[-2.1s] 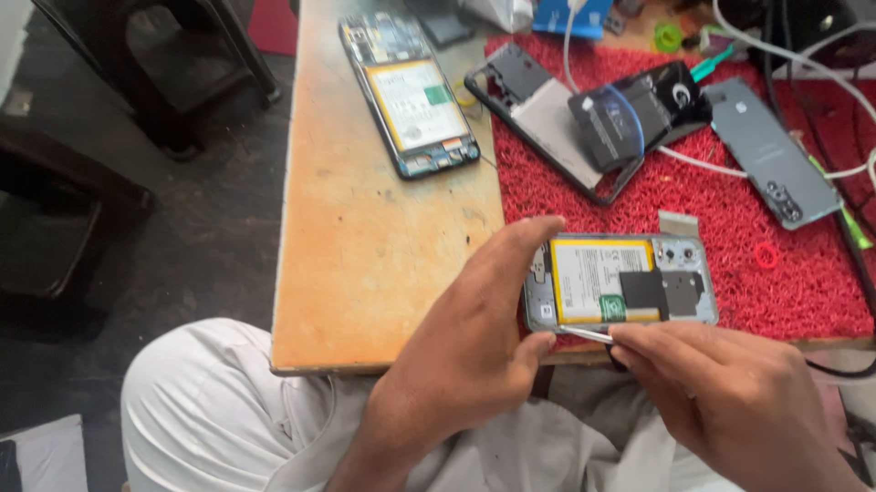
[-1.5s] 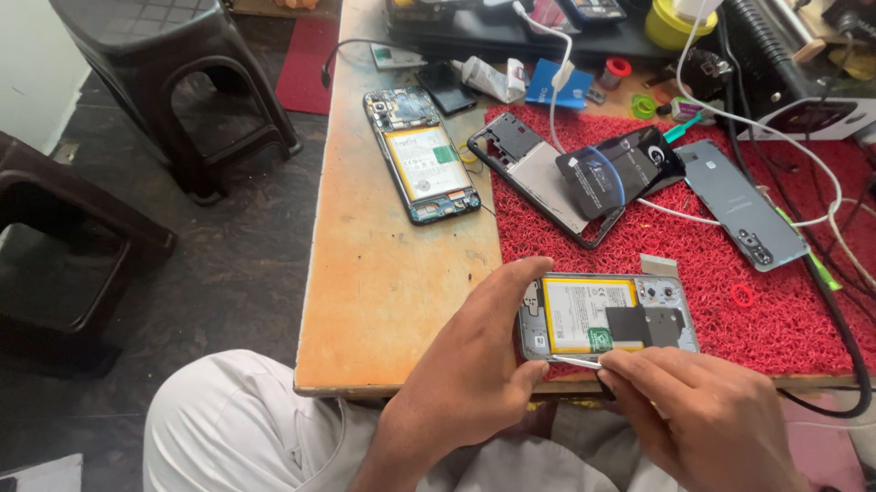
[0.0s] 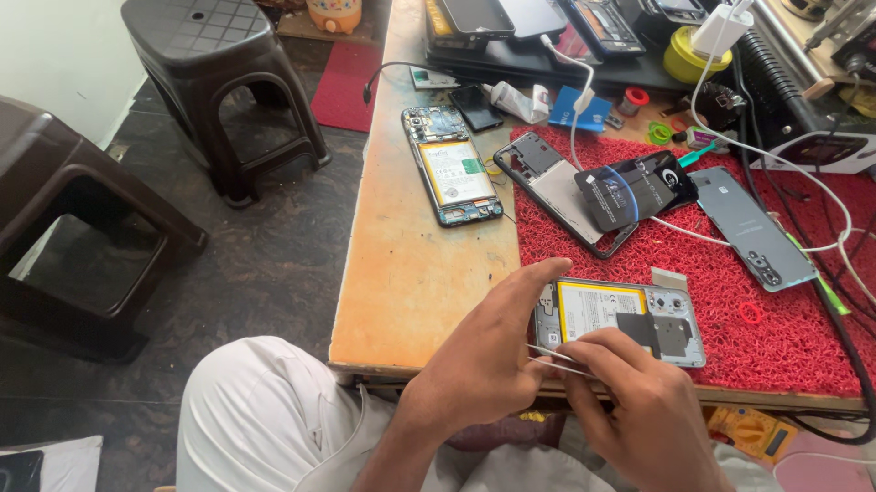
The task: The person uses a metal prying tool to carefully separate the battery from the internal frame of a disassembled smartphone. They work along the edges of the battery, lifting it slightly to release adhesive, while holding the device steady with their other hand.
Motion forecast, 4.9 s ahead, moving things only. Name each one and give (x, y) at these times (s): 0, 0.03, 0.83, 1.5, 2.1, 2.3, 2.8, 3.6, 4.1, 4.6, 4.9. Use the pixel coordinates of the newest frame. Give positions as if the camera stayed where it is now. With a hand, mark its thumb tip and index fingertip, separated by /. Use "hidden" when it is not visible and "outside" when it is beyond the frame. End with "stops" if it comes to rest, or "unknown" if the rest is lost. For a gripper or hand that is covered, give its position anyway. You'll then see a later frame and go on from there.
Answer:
open silver smartphone with yellow-edged battery: (616, 323) (615, 322) (618, 322) (615, 326) (614, 317) (617, 317) (630, 339) (617, 317) (596, 306) (602, 299) (604, 298)
metal tweezers: (572, 365) (571, 365) (570, 374) (566, 368) (676, 373) (675, 382) (660, 352) (636, 305) (630, 281) stops
left hand: (554, 371)/(560, 261) (556, 371)/(560, 261) (542, 367)/(560, 261) (527, 372)/(559, 266) (551, 368)/(559, 262) (574, 396)/(573, 265) (565, 410)/(576, 282) (591, 398)/(566, 273) (541, 361)/(528, 243) (541, 353)/(535, 238) (543, 351)/(541, 238)
right hand: (568, 378)/(564, 350) (567, 378)/(564, 349) (584, 393)/(551, 341) (566, 381)/(561, 346) (653, 367)/(655, 360) (650, 364)/(651, 352) (587, 409)/(634, 358) (636, 320)/(628, 296) (624, 293)/(621, 275) (625, 285)/(619, 268) (624, 290)/(618, 267)

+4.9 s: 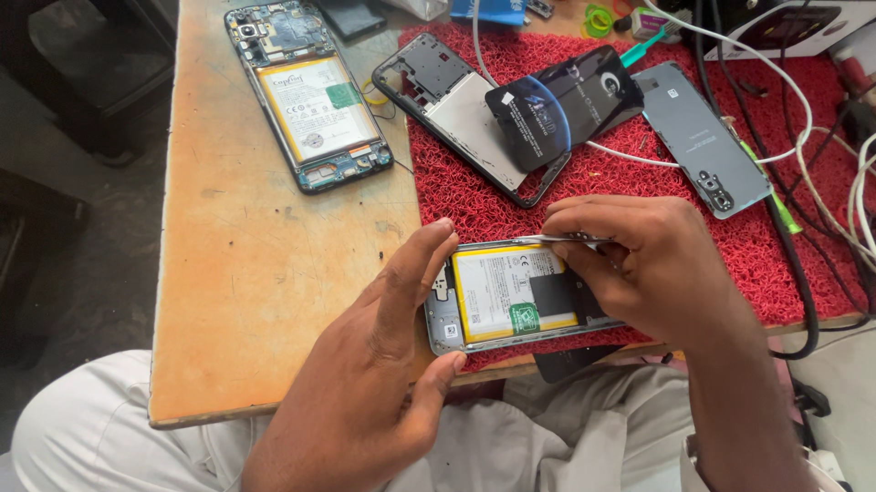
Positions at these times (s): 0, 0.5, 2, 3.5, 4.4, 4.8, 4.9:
open silver smartphone with yellow-edged battery: (526, 290) (528, 293) (517, 286) (513, 284) (500, 292) stops
metal tweezers: (565, 239) (565, 239) (550, 248) (543, 243) (553, 257) (537, 244) (531, 240)
left hand: (450, 363)/(430, 213) (451, 368)/(440, 225) (453, 367)/(437, 238) stops
right hand: (558, 253)/(551, 224) (555, 251)/(546, 225) (560, 259)/(563, 237) (571, 255)/(557, 229) (555, 270)/(548, 240) (562, 254)/(540, 232) (560, 248)/(537, 228)

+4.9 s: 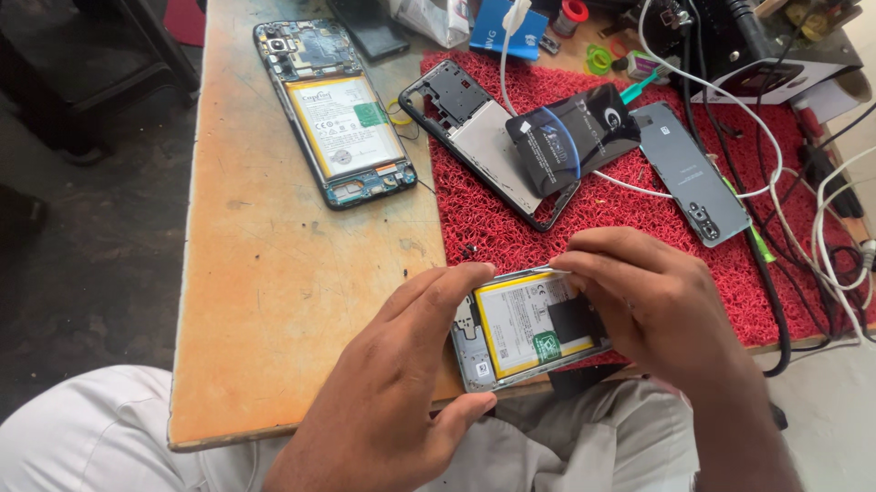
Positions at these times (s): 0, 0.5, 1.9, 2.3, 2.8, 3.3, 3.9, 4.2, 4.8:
metal tweezers: (553, 269) (552, 271) (559, 275) (554, 272) (549, 272) (550, 274) (576, 282) stops
right hand: (580, 279)/(561, 259) (581, 280)/(556, 259) (571, 280)/(563, 263) (566, 277)/(554, 261) (565, 279)/(554, 260) stops

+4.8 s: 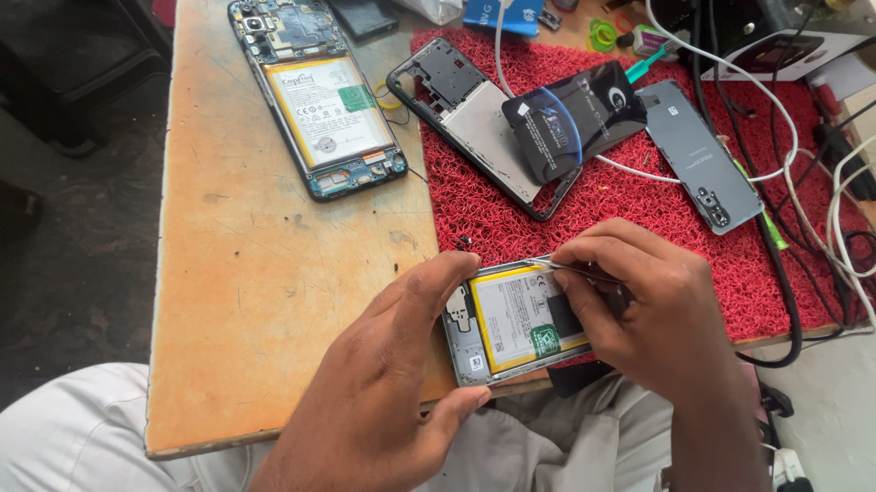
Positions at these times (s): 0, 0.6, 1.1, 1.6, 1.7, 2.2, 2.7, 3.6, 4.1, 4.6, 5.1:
open silver smartphone with yellow-edged battery: (539, 314) (538, 315) (539, 326) stops
metal tweezers: (578, 272) (579, 282) (579, 292) (579, 297) (576, 295) (578, 300) (574, 300) (580, 305) (584, 300) (581, 306) (577, 305)
right hand: (561, 272)/(561, 257) (561, 286)/(567, 267) (559, 289)/(567, 272) (555, 288)/(568, 275) (553, 289)/(567, 278) (553, 287)/(569, 279) (553, 290)/(568, 283) (553, 300)/(565, 271) (572, 303)/(570, 276) stops

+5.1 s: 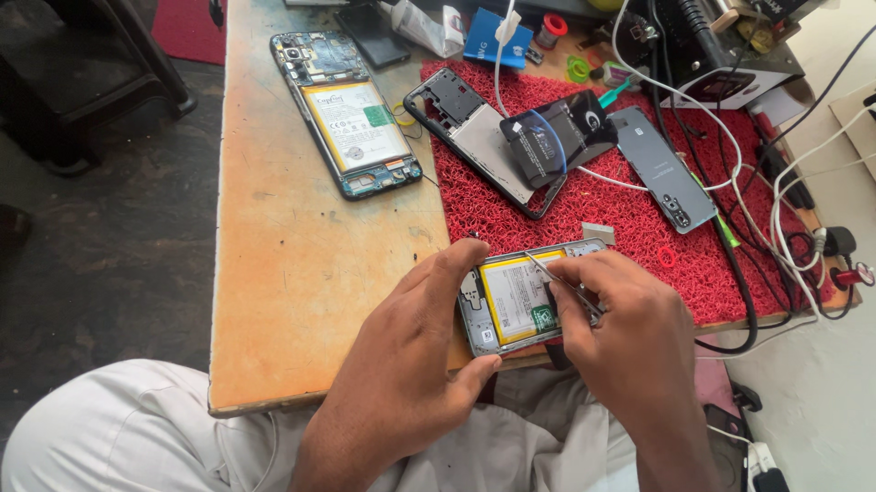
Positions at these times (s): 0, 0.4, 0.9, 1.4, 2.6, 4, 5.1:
open silver smartphone with yellow-edged battery: (537, 295) (538, 295) (537, 296) (537, 295) (540, 297) (540, 409) (563, 318)
metal tweezers: (567, 286) (568, 284) (570, 289) (568, 287) (551, 276) outside (615, 413)
left hand: (493, 364)/(472, 239) (494, 365)/(473, 239) (493, 365)/(471, 241) (493, 364)/(470, 239) (495, 366)/(473, 243) outside/(523, 416) (576, 287)/(528, 212)
right hand: (558, 286)/(558, 267) (564, 280)/(563, 262) (559, 299)/(562, 268) (559, 290)/(560, 271) (558, 287)/(556, 268) outside (580, 414)/(576, 390)

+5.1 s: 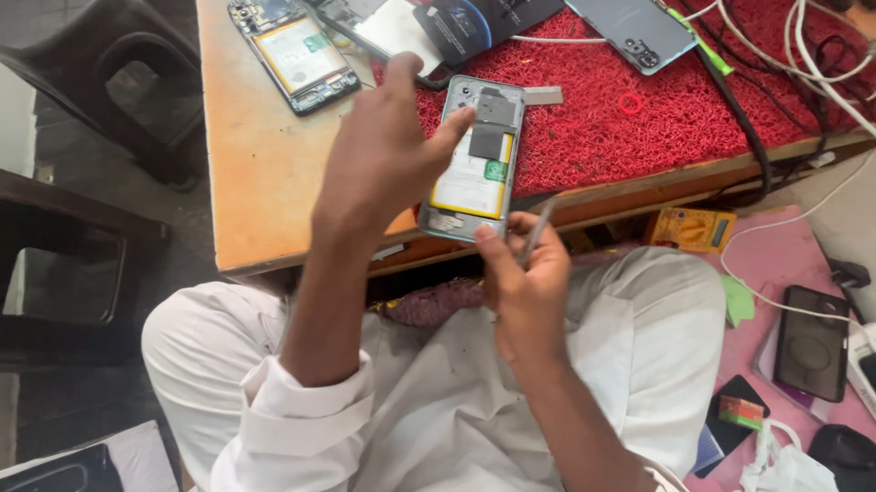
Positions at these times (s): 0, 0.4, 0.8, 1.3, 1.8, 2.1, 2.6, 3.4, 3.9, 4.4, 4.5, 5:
open silver smartphone with yellow-edged battery: (475, 160) (523, 164) (495, 132) (473, 125) (473, 136) (475, 137) (476, 137) (479, 141) (480, 137) (480, 140) (483, 145) (479, 135)
metal tweezers: (535, 236) (658, 130) (604, 143) (573, 190) (563, 191) (557, 187) (567, 185) (560, 181) (564, 172) (560, 172) stops
left hand: (472, 126)/(420, 73) (478, 221)/(458, 63) (459, 188)/(428, 56) (435, 181)/(402, 60) (438, 187)/(404, 77) (440, 186)/(408, 79) (438, 184)/(408, 80) (442, 186)/(413, 85) (444, 184)/(414, 81) (445, 187)/(414, 84) (445, 191)/(416, 91) (447, 181)/(416, 82)
right hand: (492, 233)/(505, 225) (603, 147)/(600, 133) (601, 152)/(600, 133) (591, 191)/(583, 172) (573, 195)/(568, 175) (565, 192)/(561, 172) (566, 195)/(568, 175) (560, 190)/(558, 169) (562, 185)/(562, 164) (559, 184)/(559, 166) stops

